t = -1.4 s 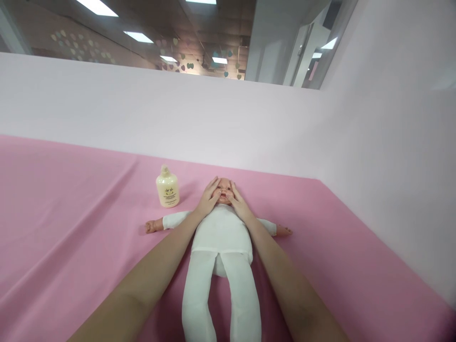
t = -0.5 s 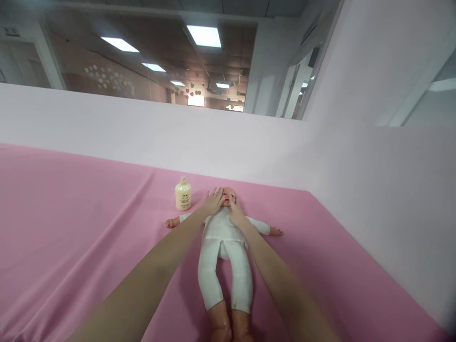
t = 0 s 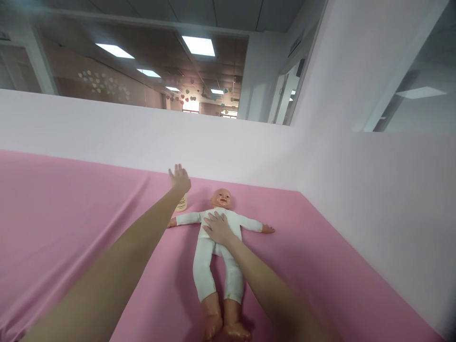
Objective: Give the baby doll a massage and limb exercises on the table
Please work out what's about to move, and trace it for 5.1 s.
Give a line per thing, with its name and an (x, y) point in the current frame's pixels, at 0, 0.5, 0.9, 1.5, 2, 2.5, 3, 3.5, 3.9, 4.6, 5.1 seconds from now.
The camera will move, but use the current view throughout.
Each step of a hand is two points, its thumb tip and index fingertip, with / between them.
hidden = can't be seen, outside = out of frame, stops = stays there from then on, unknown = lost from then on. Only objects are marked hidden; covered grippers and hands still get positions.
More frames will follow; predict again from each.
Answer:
left hand: (193, 178)/(191, 172) (242, 220)/(242, 216) (227, 221)/(227, 211) (225, 237)/(232, 227) (223, 236)/(228, 238) (213, 221)/(216, 213) (201, 216)/(199, 211) (205, 220)/(208, 213) (205, 219)/(209, 213) (228, 235)/(235, 228) (225, 229)/(231, 231)

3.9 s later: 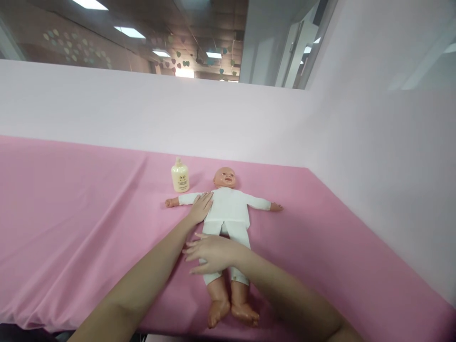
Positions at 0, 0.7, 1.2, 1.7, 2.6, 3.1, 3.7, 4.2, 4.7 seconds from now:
left hand: (210, 200)/(213, 193) (236, 215)/(242, 208) (232, 209)/(238, 211) (231, 209)/(235, 212) (225, 202)/(226, 193) (213, 198)/(209, 193) (217, 202)/(212, 194) (215, 203)/(214, 194) (213, 199)/(212, 194)
right hand: (190, 268)/(185, 259) (239, 197)/(236, 190) (237, 199)/(236, 191) (225, 205)/(216, 197) (234, 198)/(239, 190) (254, 198)/(260, 195) (226, 203)/(229, 192) (212, 214)/(212, 201) (244, 198)/(246, 194)

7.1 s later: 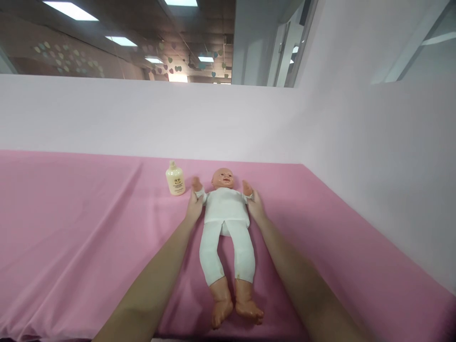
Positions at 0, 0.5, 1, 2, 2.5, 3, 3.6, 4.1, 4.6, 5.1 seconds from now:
left hand: (202, 195)/(200, 186) (187, 194)/(186, 190) (187, 189)/(185, 185) (201, 191)/(200, 184) (176, 192)/(177, 188) (206, 193)/(202, 181) (210, 196)/(210, 185) unknown
right hand: (247, 197)/(246, 186) (262, 193)/(262, 189) unknown

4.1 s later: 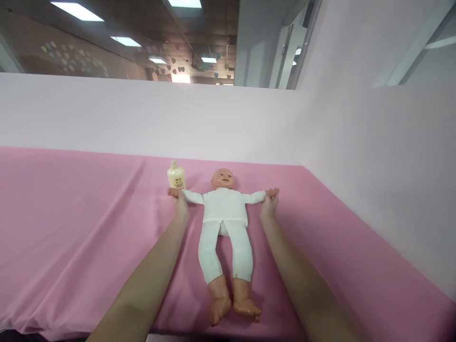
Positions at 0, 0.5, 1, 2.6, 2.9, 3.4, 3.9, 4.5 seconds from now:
right hand: (266, 192)/(275, 187) (256, 191)/(267, 180) (241, 202)/(233, 187) (266, 193)/(278, 185) (250, 193)/(254, 180) (244, 201)/(234, 189) (258, 191)/(268, 180) (265, 192)/(277, 186)

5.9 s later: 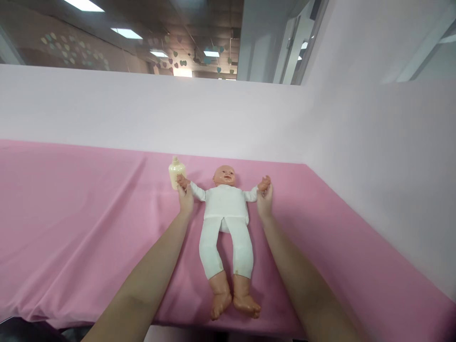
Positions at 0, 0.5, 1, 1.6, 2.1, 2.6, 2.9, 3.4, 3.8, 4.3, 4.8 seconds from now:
right hand: (258, 189)/(267, 177) (265, 191)/(276, 182) (247, 193)/(248, 180) (246, 194)/(244, 181) (260, 188)/(272, 178) (258, 188)/(268, 177) (246, 193)/(247, 179) (244, 196)/(241, 181) (258, 189)/(268, 177) (262, 189)/(271, 179) (247, 194)/(244, 180)

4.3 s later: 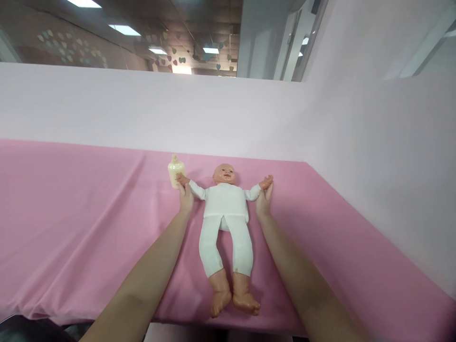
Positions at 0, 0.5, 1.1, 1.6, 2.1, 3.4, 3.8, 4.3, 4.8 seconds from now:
left hand: (188, 183)/(182, 176) (211, 191)/(214, 181) (210, 190)/(212, 181) (184, 184)/(183, 180) (189, 183)/(184, 175) (185, 184)/(184, 179) (185, 184)/(184, 179) (204, 186)/(205, 178) (211, 191)/(216, 184)
right hand: (262, 188)/(270, 177) (247, 193)/(244, 178) (246, 194)/(245, 179) (268, 190)/(279, 183) (262, 189)/(273, 179) (261, 189)/(269, 177) (261, 190)/(269, 179) (250, 191)/(252, 177) (245, 197)/(234, 184)

